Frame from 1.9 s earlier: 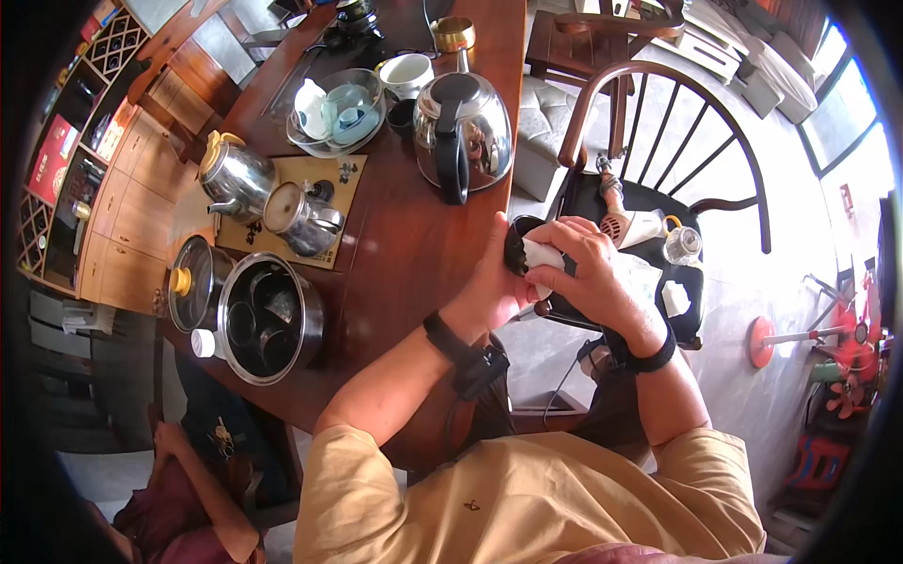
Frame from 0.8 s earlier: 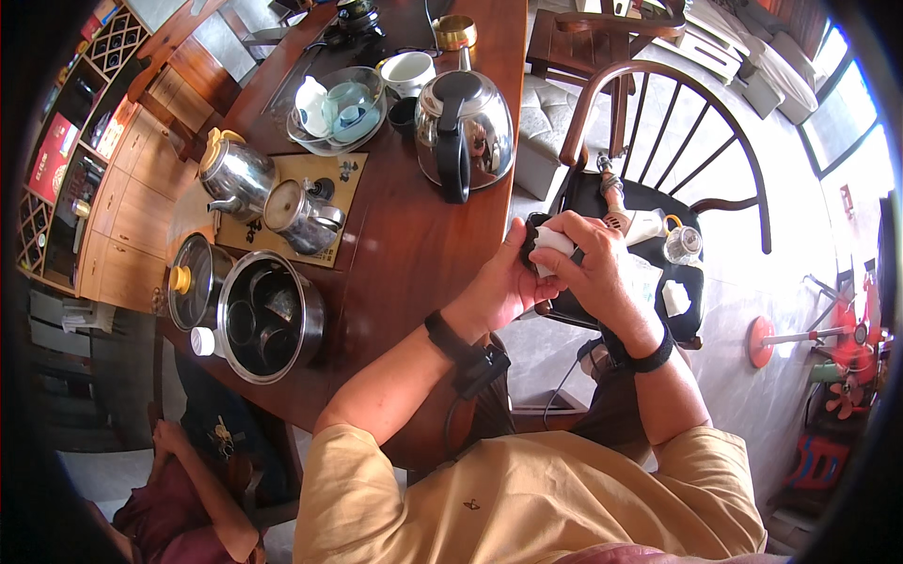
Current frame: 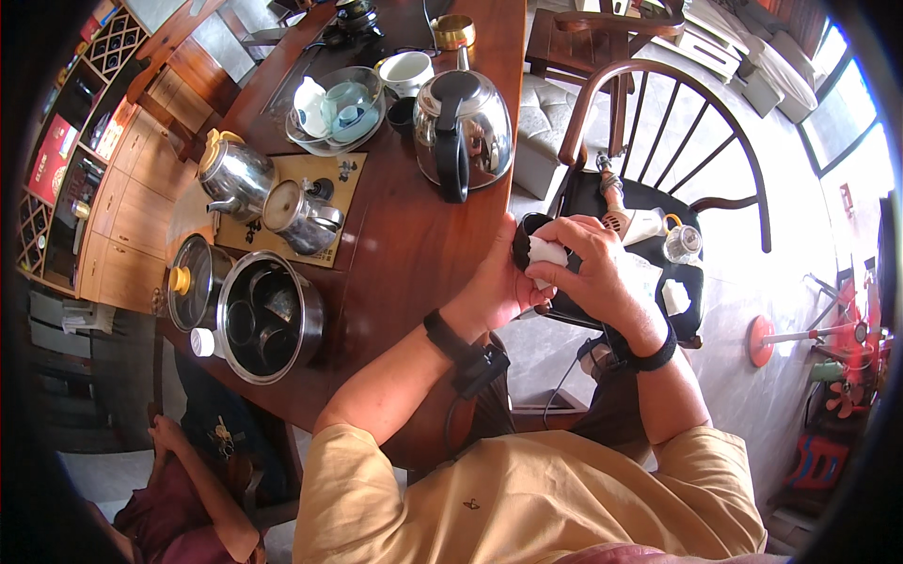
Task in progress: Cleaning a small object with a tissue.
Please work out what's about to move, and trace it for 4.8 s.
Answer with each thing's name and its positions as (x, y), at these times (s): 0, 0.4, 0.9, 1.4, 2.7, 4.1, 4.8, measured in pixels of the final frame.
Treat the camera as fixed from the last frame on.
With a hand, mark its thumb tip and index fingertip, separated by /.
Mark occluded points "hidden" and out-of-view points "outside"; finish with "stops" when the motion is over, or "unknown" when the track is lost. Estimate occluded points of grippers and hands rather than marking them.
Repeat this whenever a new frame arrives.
left hand: (494, 218)/(554, 239) (510, 220)/(563, 241) (510, 216)/(561, 242) (514, 221)/(564, 250) (513, 218)/(564, 248) (508, 220)/(559, 237) (499, 216)/(559, 237)
right hand: (535, 269)/(544, 246) (540, 261)/(552, 239) (541, 260)/(555, 231) (542, 255)/(555, 234) (543, 253)/(554, 238) (542, 264)/(548, 245) (540, 269)/(548, 246)

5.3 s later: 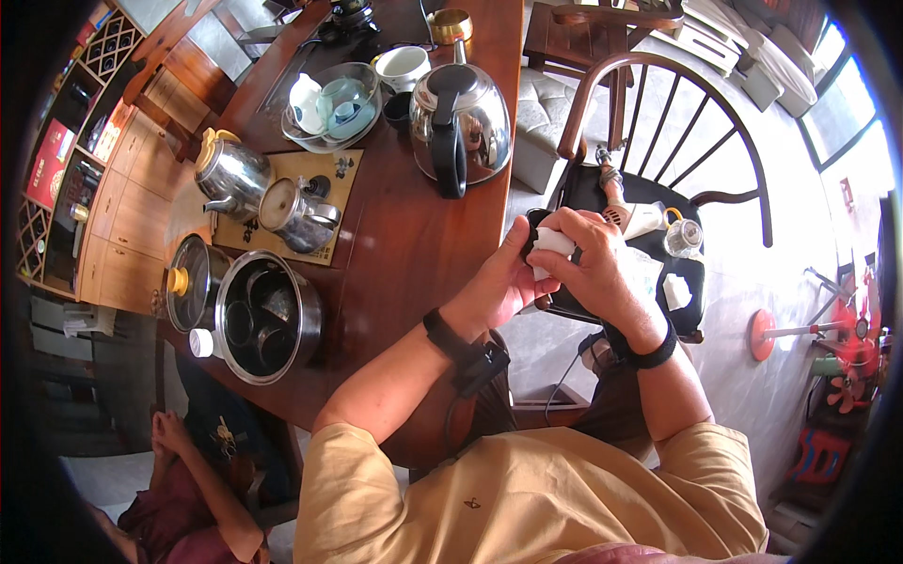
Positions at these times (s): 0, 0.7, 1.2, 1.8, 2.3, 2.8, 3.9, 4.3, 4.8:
left hand: (510, 216)/(561, 230) (498, 211)/(552, 226) (502, 211)/(556, 230) (506, 217)/(553, 231) stops
right hand: (539, 258)/(550, 236) (543, 267)/(543, 243) (555, 267)/(544, 242) (554, 274)/(545, 245) (551, 277)/(538, 238) (540, 268)/(545, 252) (549, 257)/(544, 237) (551, 260)/(543, 224) (538, 270)/(531, 228)

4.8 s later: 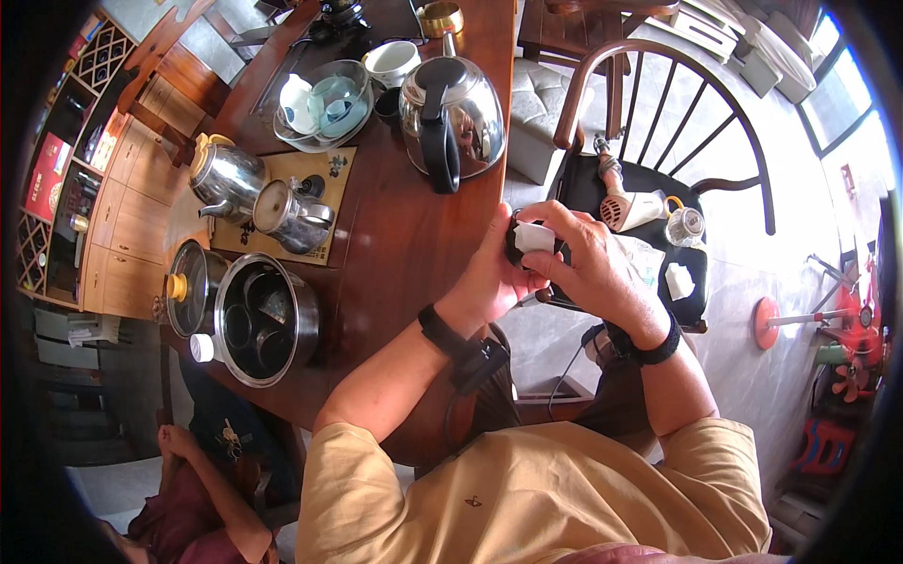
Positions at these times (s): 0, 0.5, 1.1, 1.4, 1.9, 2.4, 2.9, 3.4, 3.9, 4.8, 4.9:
white tissue: (533, 237) (533, 239) (539, 236) (544, 234) (537, 235) (538, 236) (545, 228) (546, 231) (559, 211) (535, 243) (538, 248)
left hand: (493, 206)/(544, 223) (485, 205)/(541, 222) (490, 206)/(545, 221) (492, 205)/(550, 225) (491, 205)/(547, 223) (494, 206)/(550, 221) (497, 207)/(553, 227) (495, 205)/(557, 227) (500, 206)/(558, 237) (490, 201)/(546, 210) (496, 205)/(549, 216)
right hand: (534, 264)/(526, 221) (541, 260)/(528, 219) (541, 256)/(534, 222) (538, 255)/(537, 225) (539, 254)/(532, 222) (542, 254)/(535, 222) (540, 251)/(541, 225) (540, 248)/(539, 225) (567, 216)/(556, 197) (538, 257)/(536, 227) (544, 245)/(541, 218)

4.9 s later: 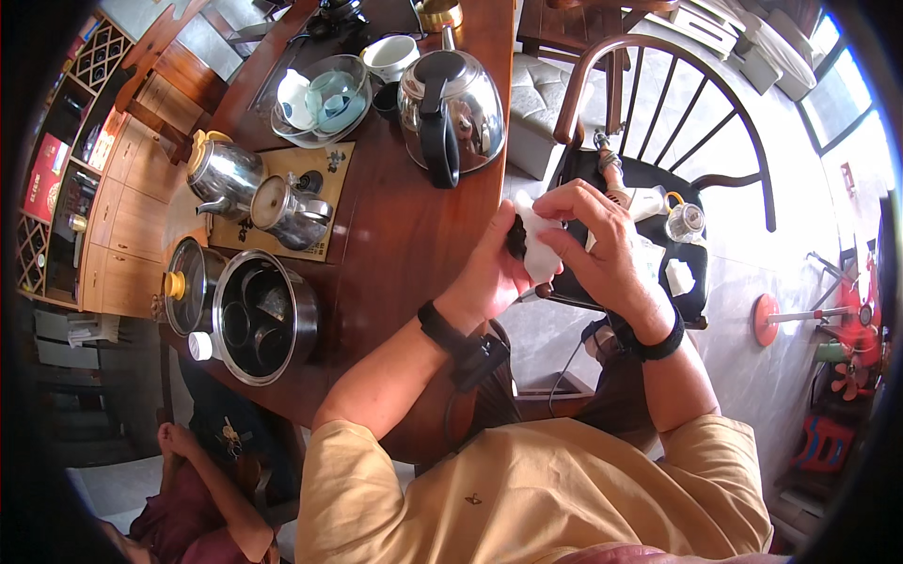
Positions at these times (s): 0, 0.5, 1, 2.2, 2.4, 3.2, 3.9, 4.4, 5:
white tissue: (539, 243) (541, 240) (538, 244) (543, 243) (544, 229) (534, 225) (524, 231) (525, 237) (534, 242)
left hand: (496, 199)/(549, 211) (500, 206)/(551, 220) (489, 202)/(551, 226) (511, 208)/(557, 229) (510, 204)/(555, 224) (509, 195)/(549, 210) (493, 192)/(535, 207) stops
right hand: (545, 239)/(542, 212) (538, 244)/(542, 229) (536, 249)/(539, 233) (543, 240)/(556, 236) (543, 229)/(554, 224) (534, 225)/(533, 202) (519, 244)/(529, 216) (527, 247)/(536, 223) (537, 251)/(536, 234)

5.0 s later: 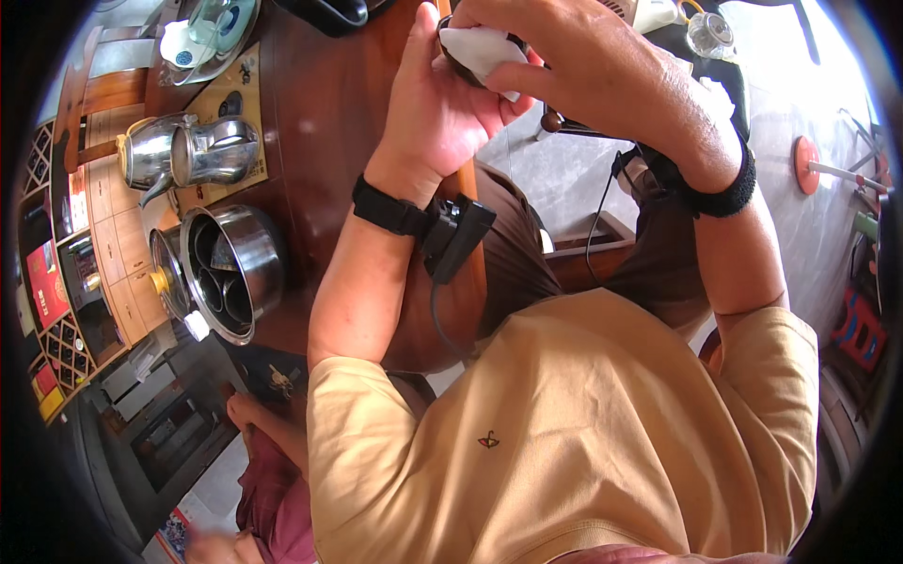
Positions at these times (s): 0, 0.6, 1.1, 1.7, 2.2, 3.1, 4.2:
small black teacup: (480, 54) (484, 51) (475, 50) (499, 49) (503, 46) (509, 53) (467, 63)
white tissue: (483, 51) (489, 32) (477, 42) (496, 17) (495, 51) (508, 58) (468, 57)
left hand: (405, 15)/(483, 16) (413, 9)/(507, 22) (400, 12)/(499, 16) (440, 17)/(521, 28) (446, 22)/(530, 32) (459, 26)/(533, 30) (407, 31)/(495, 37)
right hand: (491, 63)/(484, 39) (496, 47)/(474, 24) (480, 57)/(479, 37) (490, 38)/(493, 21) (506, 80)/(504, 33) (521, 89)/(506, 31) (500, 92)/(477, 51)

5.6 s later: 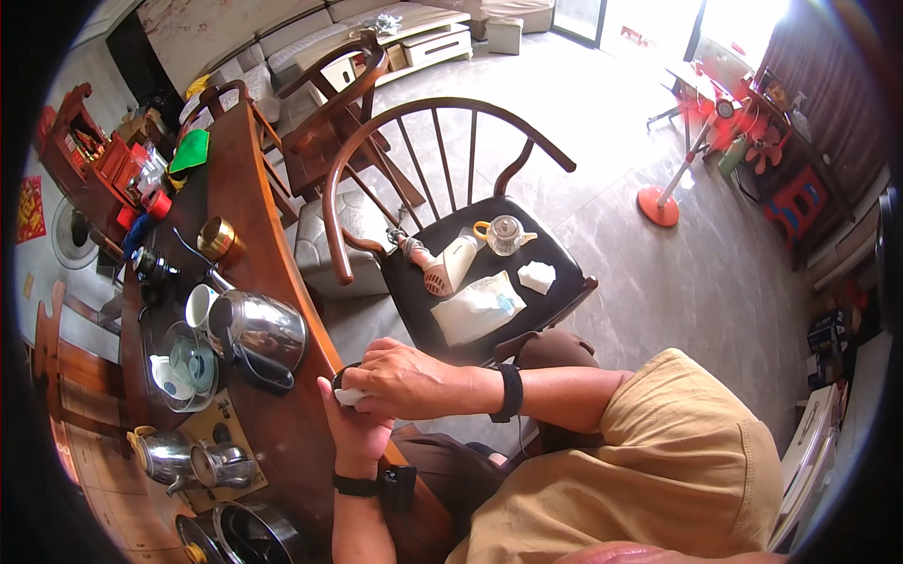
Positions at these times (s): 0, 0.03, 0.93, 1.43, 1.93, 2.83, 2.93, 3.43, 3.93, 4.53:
small black teacup: (350, 385) (350, 385) (361, 387) (379, 374) stops
white tissue: (348, 396) (348, 396) (358, 392) (366, 389) (369, 383) (370, 391) (371, 390) (374, 378) (370, 385) (367, 390)
left hand: (314, 382)/(358, 366) (314, 382)/(358, 366) (322, 377)/(377, 359) (337, 367)/(383, 351) (333, 368)/(378, 346) (326, 371)/(384, 356) (325, 372)/(384, 356) (329, 372)/(380, 356) stops
right hand: (364, 409)/(354, 387) (364, 408)/(355, 387) (382, 399)/(355, 383) (372, 393)/(356, 378) (379, 388)/(365, 373) (375, 398)/(359, 380) (374, 396)/(360, 379) (375, 389)/(364, 372) (377, 395)/(363, 376) (381, 401)/(360, 376)

